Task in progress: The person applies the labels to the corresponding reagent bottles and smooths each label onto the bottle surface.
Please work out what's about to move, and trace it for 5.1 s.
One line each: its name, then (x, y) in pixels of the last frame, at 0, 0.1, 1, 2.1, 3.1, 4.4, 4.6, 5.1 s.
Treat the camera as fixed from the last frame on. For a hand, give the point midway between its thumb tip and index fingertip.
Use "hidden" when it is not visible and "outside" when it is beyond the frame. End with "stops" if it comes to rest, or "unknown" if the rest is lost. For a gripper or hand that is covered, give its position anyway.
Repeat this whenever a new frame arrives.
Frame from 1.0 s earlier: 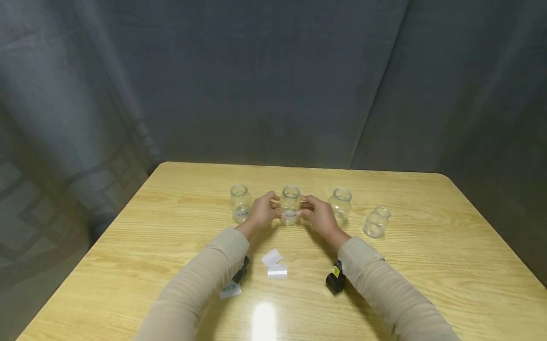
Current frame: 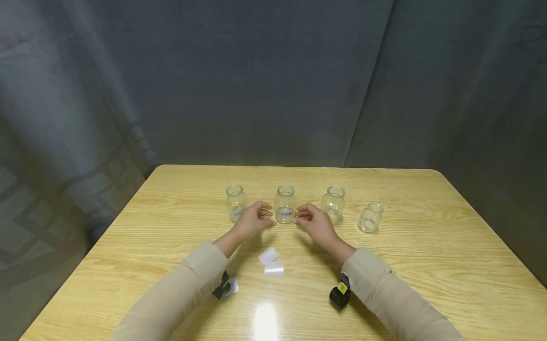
white label with handwritten characters: hidden hidden (215, 263) (215, 263) (215, 262) (221, 258) (223, 255) (234, 247)
left hand: (276, 217) (275, 220) (250, 231) (214, 255) (212, 264) (216, 259) (219, 255) (229, 247)
right hand: (298, 216) (296, 218) (270, 235) (237, 254) (221, 264) (229, 259) (231, 255) (242, 246)

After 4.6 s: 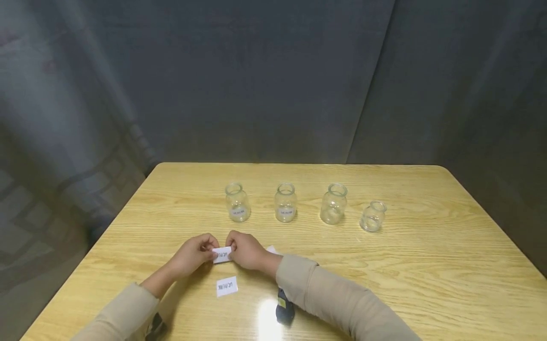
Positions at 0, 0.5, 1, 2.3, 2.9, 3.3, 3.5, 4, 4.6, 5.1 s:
white label with handwritten characters: (222, 255) (233, 247) (246, 238) (272, 232) (282, 239) (284, 242) (286, 243) (279, 235) (283, 241) (285, 243)
left hand: (218, 255) (228, 247) (242, 238) (267, 237) (274, 236) (276, 241) (277, 244) (275, 238) (280, 243) (277, 242)
right hand: (230, 255) (240, 245) (254, 240) (277, 230) (284, 235) (286, 238) (285, 239) (284, 236) (285, 242) (288, 242)

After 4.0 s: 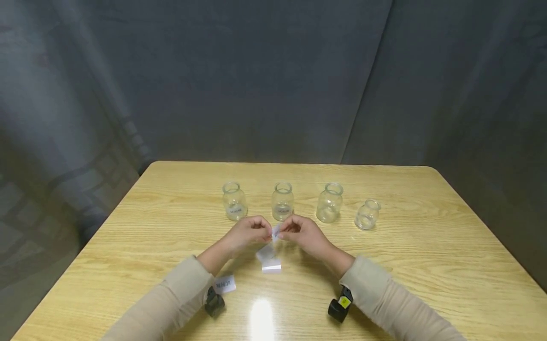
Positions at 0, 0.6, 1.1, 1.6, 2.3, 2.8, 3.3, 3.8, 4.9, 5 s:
white label with handwritten characters: (278, 233) (281, 239) (283, 241) (285, 240) (305, 234) (307, 237) (308, 236) (314, 229) (331, 216) (331, 216)
blank white label backing paper: hidden hidden (277, 241) (279, 242) (288, 249) (300, 272) stops
left hand: (273, 235) (279, 240) (276, 240) (281, 240) (286, 248) (297, 245) (305, 236) (310, 229) (329, 216) (329, 215)
right hand: (282, 234) (283, 239) (286, 240) (292, 239) (312, 233) (311, 232) (312, 231) (324, 230) (342, 215) (342, 214)

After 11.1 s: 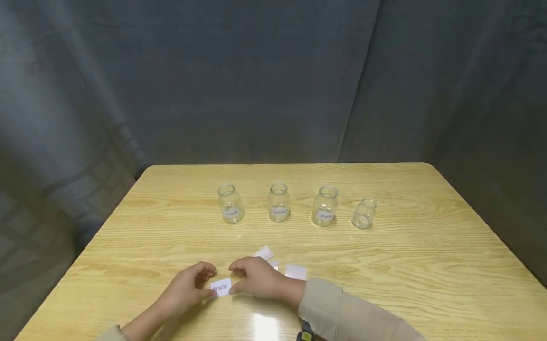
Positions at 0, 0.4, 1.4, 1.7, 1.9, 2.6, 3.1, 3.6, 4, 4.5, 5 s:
white label with handwritten characters: (221, 287) (221, 287) (224, 289) (226, 285) (230, 280) (257, 252) (272, 242) (284, 237) (286, 238) (286, 233) (291, 241)
left hand: (217, 288) (216, 293) (220, 296) (222, 289) (226, 282) (254, 251) (264, 239) (277, 239) (283, 239) (285, 243) (286, 238)
right hand: (230, 285) (227, 289) (231, 292) (233, 287) (235, 283) (261, 253) (276, 240) (289, 234) (289, 236) (295, 232) (295, 236)

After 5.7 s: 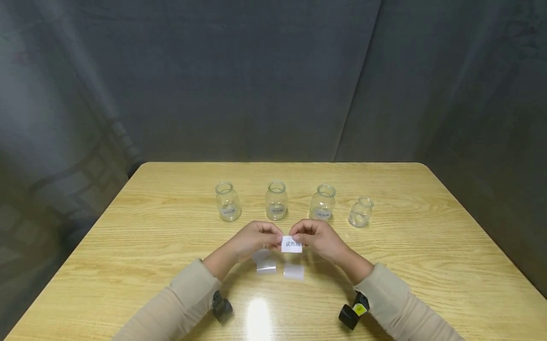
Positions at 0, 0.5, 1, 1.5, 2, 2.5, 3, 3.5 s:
white label with handwritten characters: (291, 244) (288, 238) (291, 242) (297, 242) (304, 244) (318, 239) (318, 238) (326, 237)
blank white label backing paper: hidden hidden hidden (291, 242) (292, 241) (294, 245) (297, 254) (297, 254)
left hand: (286, 242) (286, 238) (294, 242) (292, 240) (289, 241) (290, 245) (308, 238) (324, 236)
right hand: (295, 239) (296, 240) (293, 246) (299, 243) (309, 246) (325, 239) (324, 235) (332, 233)

